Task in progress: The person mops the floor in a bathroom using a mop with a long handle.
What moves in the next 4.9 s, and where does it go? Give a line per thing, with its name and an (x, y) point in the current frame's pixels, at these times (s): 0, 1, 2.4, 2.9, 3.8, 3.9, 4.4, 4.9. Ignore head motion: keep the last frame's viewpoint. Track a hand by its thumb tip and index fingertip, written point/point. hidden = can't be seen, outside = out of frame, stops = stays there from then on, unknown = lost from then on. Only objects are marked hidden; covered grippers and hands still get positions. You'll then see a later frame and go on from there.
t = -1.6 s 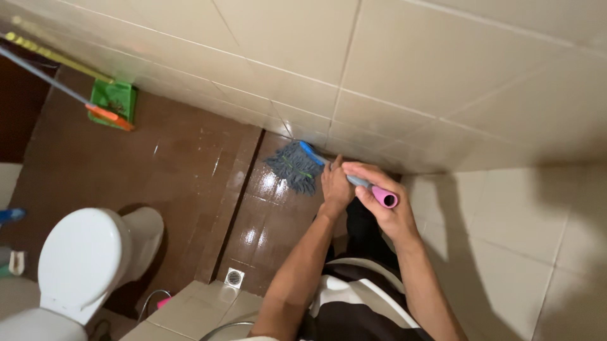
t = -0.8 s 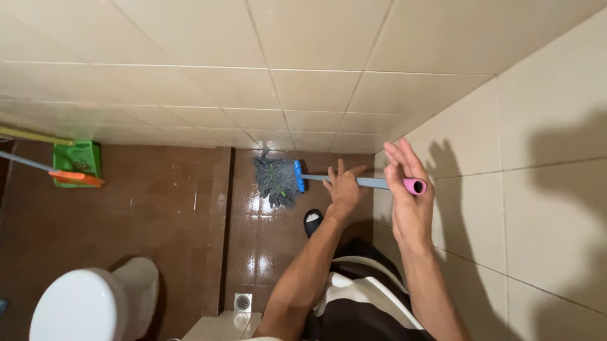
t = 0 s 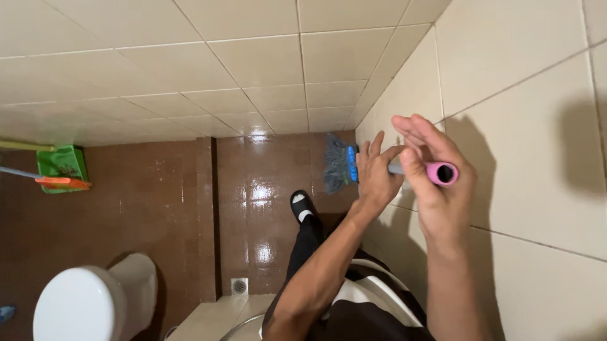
long-handled mop with gray strings and pink tip: (355, 164) (330, 181) (229, 195) (241, 187) (307, 123) (320, 116) (341, 119) (340, 120)
left hand: (404, 166)/(406, 145) (370, 197)/(375, 174) (278, 202)/(278, 183) (289, 191)/(287, 171) (355, 137)/(354, 128) (368, 140)/(367, 130) (381, 149)/(380, 125) (382, 149)/(384, 139)
right hand: (405, 152)/(415, 117) (371, 210)/(369, 192) (264, 198)/(264, 184) (277, 191)/(280, 161) (326, 141)/(326, 105) (334, 137)/(333, 99) (363, 136)/(368, 105) (379, 141)/(382, 116)

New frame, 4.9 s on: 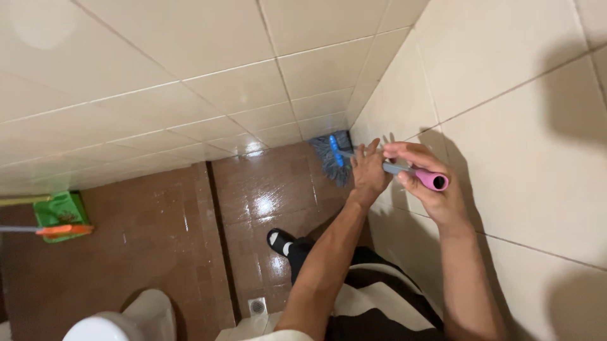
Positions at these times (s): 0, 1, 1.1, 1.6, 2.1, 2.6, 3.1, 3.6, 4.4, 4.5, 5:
long-handled mop with gray strings and pink tip: (349, 154) (285, 192) (280, 198) (274, 216) (294, 214) (304, 225) (310, 285) (322, 340) outside outside (324, 329)
left hand: (393, 171)/(392, 161) (328, 180)/(329, 164) (322, 182)/(322, 168) (310, 188)/(306, 177) (315, 179)/(305, 164) (316, 184)/(299, 174) (321, 235)/(303, 232) (327, 281)/(310, 278) (325, 286)/(304, 287) (318, 283)/(302, 289) (328, 276)/(311, 278)
right hand: (399, 179)/(398, 155) (312, 168)/(320, 114) (301, 170)/(305, 119) (278, 177)/(266, 139) (277, 166)/(253, 143) (274, 178)/(242, 166) (278, 251)/(250, 244) (285, 338)/(259, 329) outside outside (296, 324)/(278, 324)

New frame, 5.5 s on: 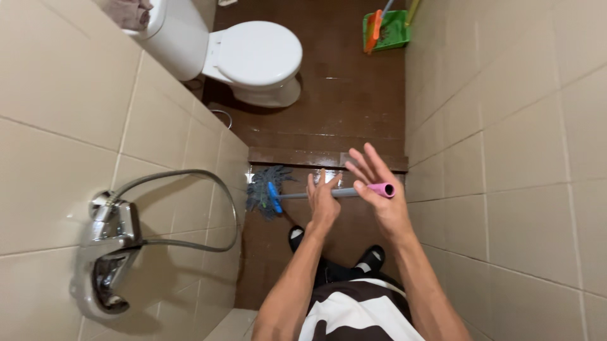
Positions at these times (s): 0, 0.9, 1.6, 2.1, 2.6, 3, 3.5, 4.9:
long-handled mop with gray strings and pink tip: (302, 195) (426, 226) (407, 221) (331, 222) (259, 217) (237, 218) (254, 221) (451, 258)
left hand: (328, 200)/(339, 173) (469, 224)/(468, 211) (439, 232)/(439, 218) (361, 235)/(370, 222) (294, 225)/(302, 209) (276, 220)/(281, 206) (289, 222)/(292, 205) (473, 256)/(486, 228)
right hand: (354, 185)/(365, 145) (496, 228)/(512, 191) (461, 244)/(468, 218) (385, 243)/(387, 218) (290, 222)/(295, 193) (261, 214)/(270, 179) (292, 212)/(304, 177) (554, 277)/(591, 233)

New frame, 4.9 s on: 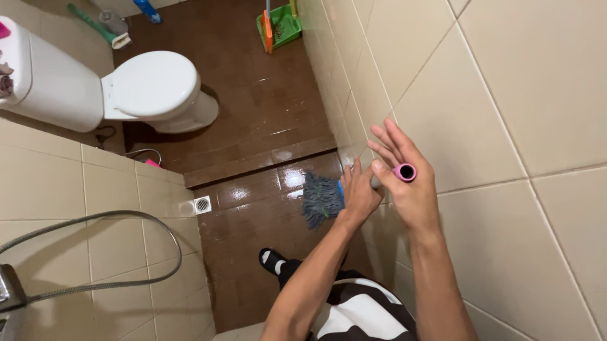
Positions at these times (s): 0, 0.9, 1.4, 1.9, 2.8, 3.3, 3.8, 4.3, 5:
long-handled mop with gray strings and pink tip: (340, 191) (278, 201) (218, 214) (177, 230) (162, 247) (191, 229) (261, 197) (320, 178) (304, 182)
left hand: (379, 188)/(378, 160) (322, 201)/(328, 182) (268, 210)/(274, 193) (232, 220)/(236, 203) (219, 234)/(219, 216) (252, 213)/(241, 191) (315, 191)/(312, 169) (374, 187)/(370, 165) (348, 198)/(353, 178)
right hand: (376, 164)/(390, 119) (296, 183)/(296, 152) (224, 194)/(224, 165) (172, 206)/(175, 178) (162, 226)/(172, 181) (193, 203)/(192, 164) (282, 186)/(282, 135) (343, 189)/(353, 140) (331, 186)/(357, 140)

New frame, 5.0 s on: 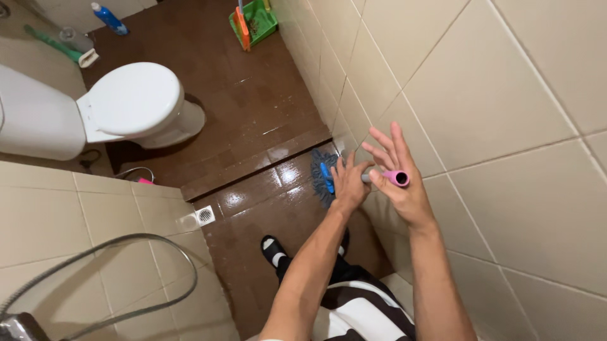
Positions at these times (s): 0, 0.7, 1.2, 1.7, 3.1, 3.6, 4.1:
long-handled mop with gray strings and pink tip: (330, 177) (227, 203) (181, 229) (177, 237) (328, 158) (345, 160) (315, 172)
left hand: (371, 186)/(373, 165) (276, 198)/(277, 176) (229, 208)/(226, 193) (225, 223)/(218, 203) (378, 144)/(371, 136) (383, 166)/(378, 153) (351, 174)/(352, 155)
right hand: (372, 176)/(392, 124) (240, 174)/(260, 127) (169, 194)/(171, 151) (161, 206)/(158, 169) (359, 131)/(363, 84) (381, 147)/(382, 116) (349, 151)/(346, 117)

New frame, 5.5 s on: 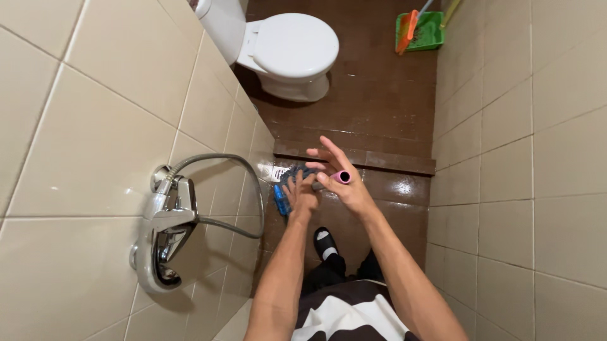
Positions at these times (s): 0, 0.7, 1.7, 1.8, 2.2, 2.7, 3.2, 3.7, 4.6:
long-handled mop with gray strings and pink tip: (285, 196) (341, 195) (514, 238) (518, 241) (487, 237) (434, 214) (368, 190) (314, 187) (306, 191)
left hand: (319, 193)/(317, 175) (374, 180)/(370, 152) (530, 235)/(548, 216) (533, 242)/(553, 224) (501, 242)/(519, 226) (452, 228)/(471, 209) (390, 193)/(404, 180) (341, 177)/(346, 162) (340, 185)/(340, 174)
right hand: (318, 176)/(322, 139) (409, 161)/(412, 115) outside outside outside (539, 212)/(569, 179) (438, 168)/(458, 131) (355, 139)/(360, 103) (352, 154)/(353, 123)

